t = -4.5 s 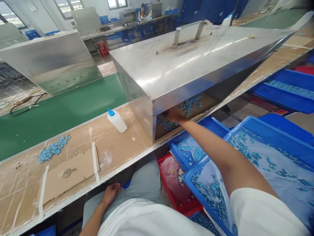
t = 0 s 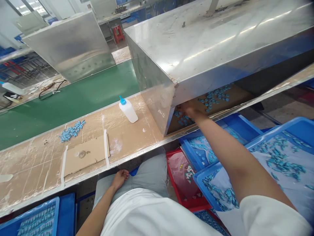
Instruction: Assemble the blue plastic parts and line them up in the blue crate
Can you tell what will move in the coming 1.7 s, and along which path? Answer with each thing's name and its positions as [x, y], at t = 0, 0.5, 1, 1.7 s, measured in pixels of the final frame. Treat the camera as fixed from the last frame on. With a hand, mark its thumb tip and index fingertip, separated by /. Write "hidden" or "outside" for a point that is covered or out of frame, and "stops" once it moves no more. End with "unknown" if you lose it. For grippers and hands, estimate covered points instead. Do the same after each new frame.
left hand: [126, 176]/[128, 174] [127, 175]/[128, 174] [127, 176]/[128, 174] [136, 175]/[137, 175]
right hand: [172, 98]/[174, 103] [175, 117]/[176, 114] [174, 109]/[179, 110] [176, 129]/[180, 132]

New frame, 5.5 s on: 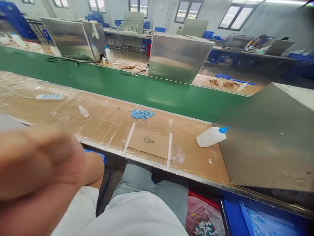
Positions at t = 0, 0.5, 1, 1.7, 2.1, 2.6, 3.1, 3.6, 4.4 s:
round blue plastic cap: hidden hidden [161, 158] [161, 138] [153, 139] [145, 129] [142, 125] stops
small bunch of blue plastic caps: hidden hidden [124, 136] [150, 145] [144, 147] hidden hidden hidden [135, 129]
small striped blue plastic piece: hidden hidden hidden hidden hidden hidden hidden [150, 113] [170, 144]

